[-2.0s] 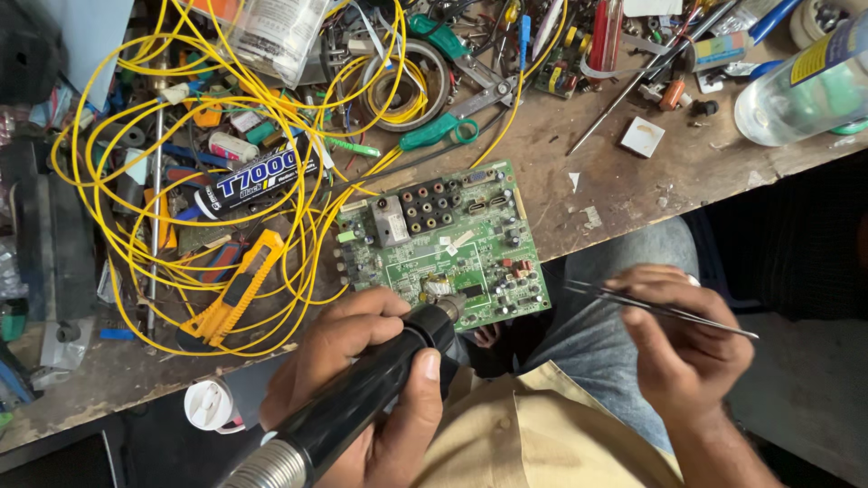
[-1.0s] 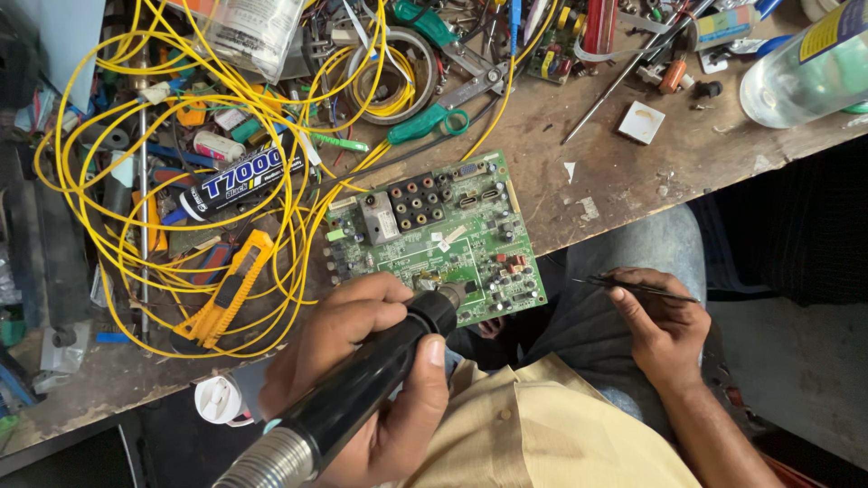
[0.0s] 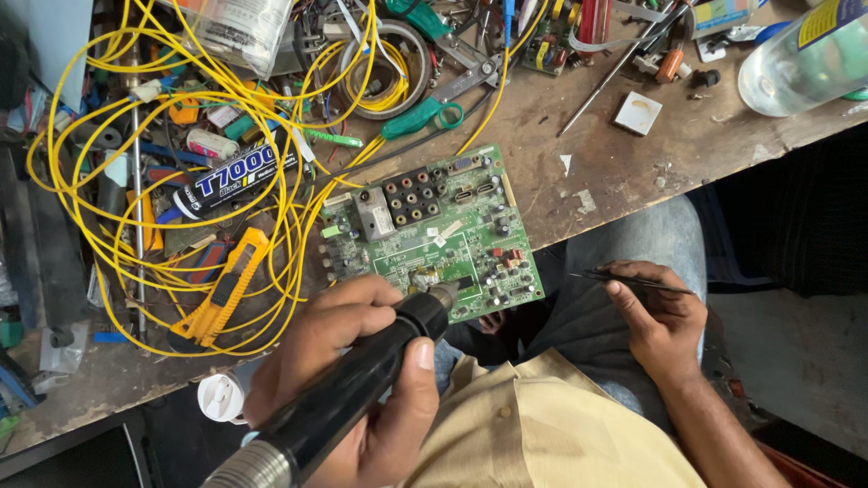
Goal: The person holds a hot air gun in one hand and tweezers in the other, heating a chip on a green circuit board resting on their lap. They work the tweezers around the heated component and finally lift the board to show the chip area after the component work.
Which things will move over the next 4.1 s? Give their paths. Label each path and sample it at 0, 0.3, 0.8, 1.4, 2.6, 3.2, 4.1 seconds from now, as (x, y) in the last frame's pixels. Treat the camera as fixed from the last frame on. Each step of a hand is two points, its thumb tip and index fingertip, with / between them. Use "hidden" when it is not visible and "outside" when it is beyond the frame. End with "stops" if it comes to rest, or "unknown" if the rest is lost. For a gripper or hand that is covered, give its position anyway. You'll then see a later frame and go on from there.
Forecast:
black hot air gun: (339, 396) (347, 398) (352, 401) (348, 390) (361, 393) (340, 393) (353, 402)
left hand: (427, 337)/(377, 309) (437, 347)/(386, 317) (442, 352)/(396, 324) (438, 340)/(386, 303) (450, 360)/(393, 311) (429, 344)/(377, 312) (443, 359)/(388, 318)

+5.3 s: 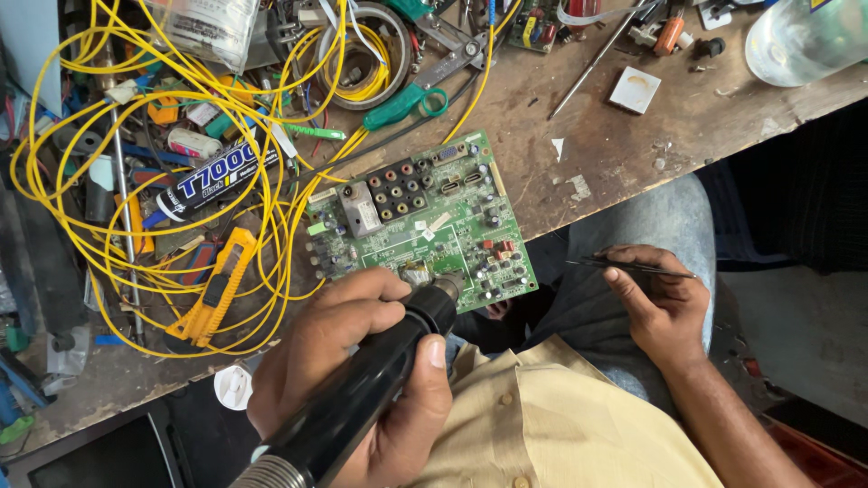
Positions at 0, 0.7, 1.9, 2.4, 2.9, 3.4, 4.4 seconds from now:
black hot air gun: (351, 392) (321, 398) (334, 403) (330, 398) (359, 395) (336, 400) (353, 406)
left hand: (441, 347)/(385, 299) (409, 346)/(359, 321) (419, 353)/(365, 324) (418, 342)/(358, 309) (446, 347)/(393, 311) (424, 356)/(365, 314) (439, 347)/(386, 320)

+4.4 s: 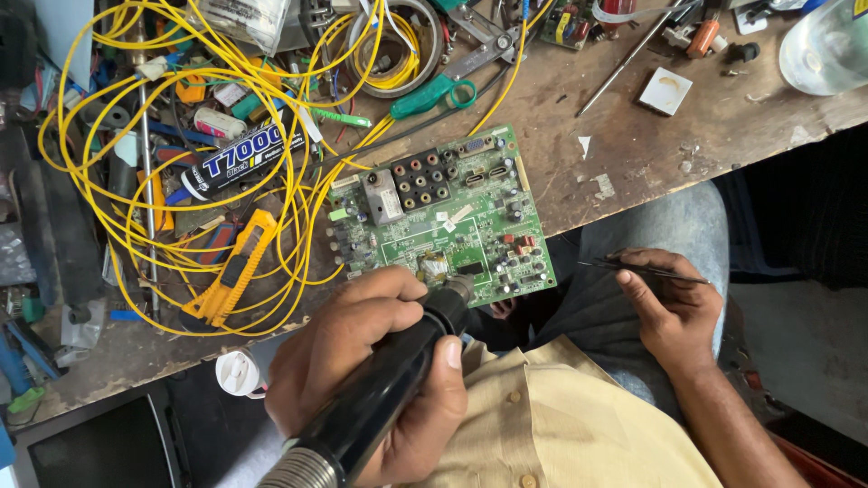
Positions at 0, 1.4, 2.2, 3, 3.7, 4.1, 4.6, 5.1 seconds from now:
black hot air gun: (369, 390) (366, 386) (380, 383) (376, 379) (367, 377) (374, 376) (370, 374) (349, 380)
metal tweezers: (644, 272) (643, 271) (697, 308) (579, 308) (573, 301) stops
left hand: (456, 338)/(405, 307) (446, 337)/(396, 305) (463, 329)/(415, 300) (459, 329)/(412, 299) (452, 331)/(403, 298) (455, 327)/(408, 299) (455, 324)/(410, 294) (437, 327)/(388, 299)
right hand: (623, 276)/(629, 262) (624, 277)/(629, 261) (654, 313)/(671, 302) (539, 292)/(553, 285) (535, 290)/(549, 283) stops

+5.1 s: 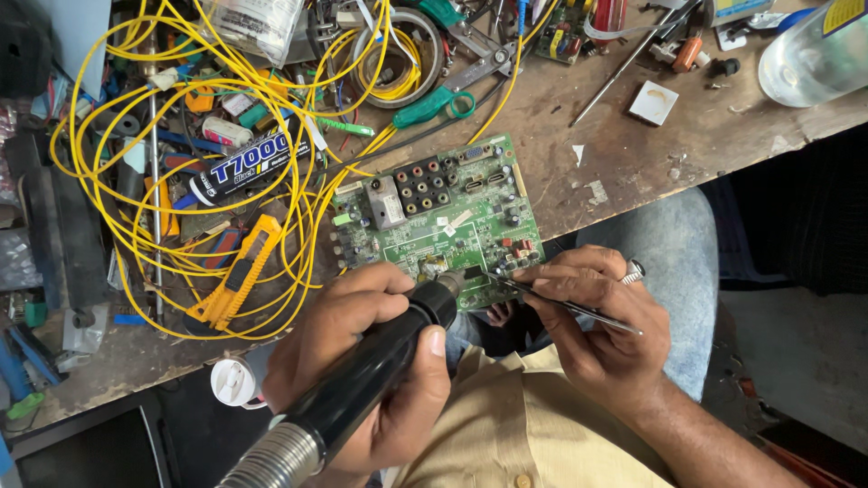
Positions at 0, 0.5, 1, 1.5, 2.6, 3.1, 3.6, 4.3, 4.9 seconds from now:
black hot air gun: (354, 380) (360, 388) (379, 380) (370, 375) (373, 375) (355, 381) (369, 387) (359, 378) (359, 386)
left hand: (439, 328)/(393, 300) (443, 341)/(395, 307) (462, 332)/(411, 300) (455, 327)/(405, 296) (456, 328)/(410, 296) (441, 335)/(391, 301) (454, 338)/(407, 307) (447, 330)/(399, 295) (447, 340)/(398, 305)

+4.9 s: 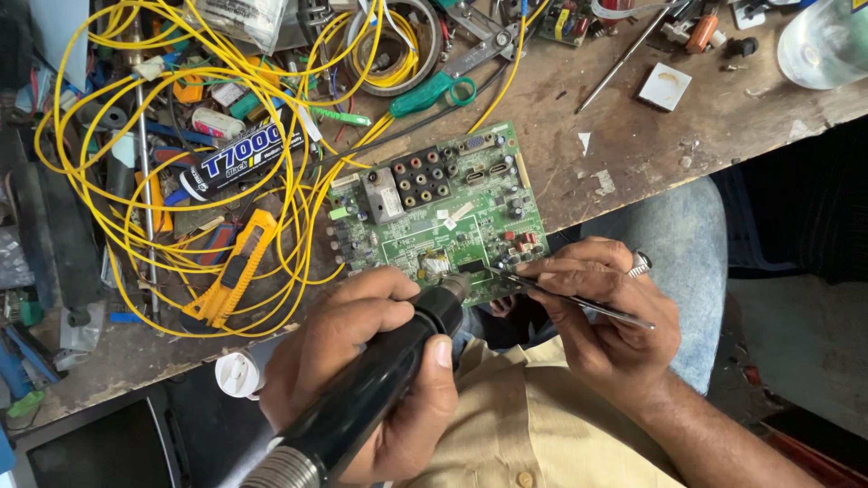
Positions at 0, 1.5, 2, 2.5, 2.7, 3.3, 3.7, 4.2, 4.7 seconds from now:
black hot air gun: (357, 386) (353, 389) (375, 381) (372, 376) (360, 376) (349, 387) (365, 388) (377, 378) (360, 377)
left hand: (447, 338)/(396, 303) (447, 336)/(391, 302) (464, 328)/(412, 297) (458, 321)/(405, 289) (450, 325)/(396, 294) (440, 336)/(389, 304) (451, 336)/(401, 305) (461, 324)/(411, 291) (454, 333)/(402, 291)

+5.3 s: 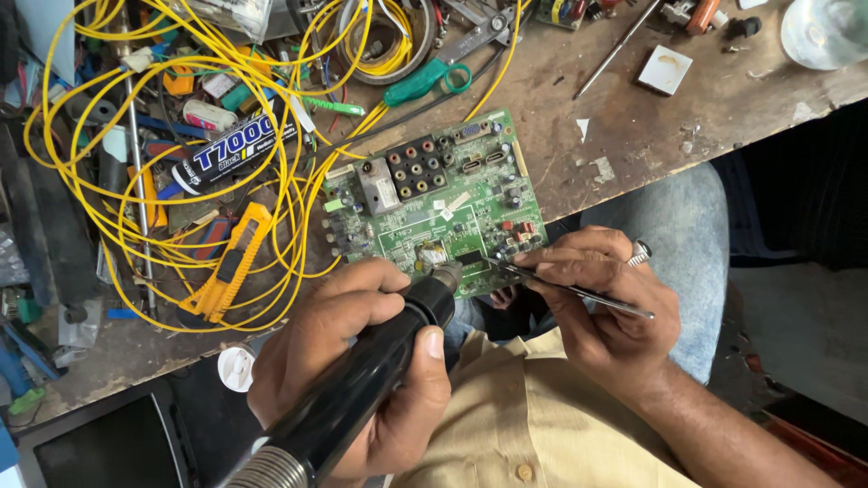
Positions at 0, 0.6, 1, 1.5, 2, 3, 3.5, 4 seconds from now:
black hot air gun: (345, 382) (363, 375) (365, 373) (365, 373) (362, 373) (336, 377) (348, 379) (365, 376)
left hand: (437, 330)/(383, 297) (453, 324)/(400, 290) (455, 321)/(403, 288) (454, 321)/(401, 287) (456, 318)/(401, 287) (429, 325)/(375, 292) (441, 327)/(388, 292) (455, 325)/(404, 289)

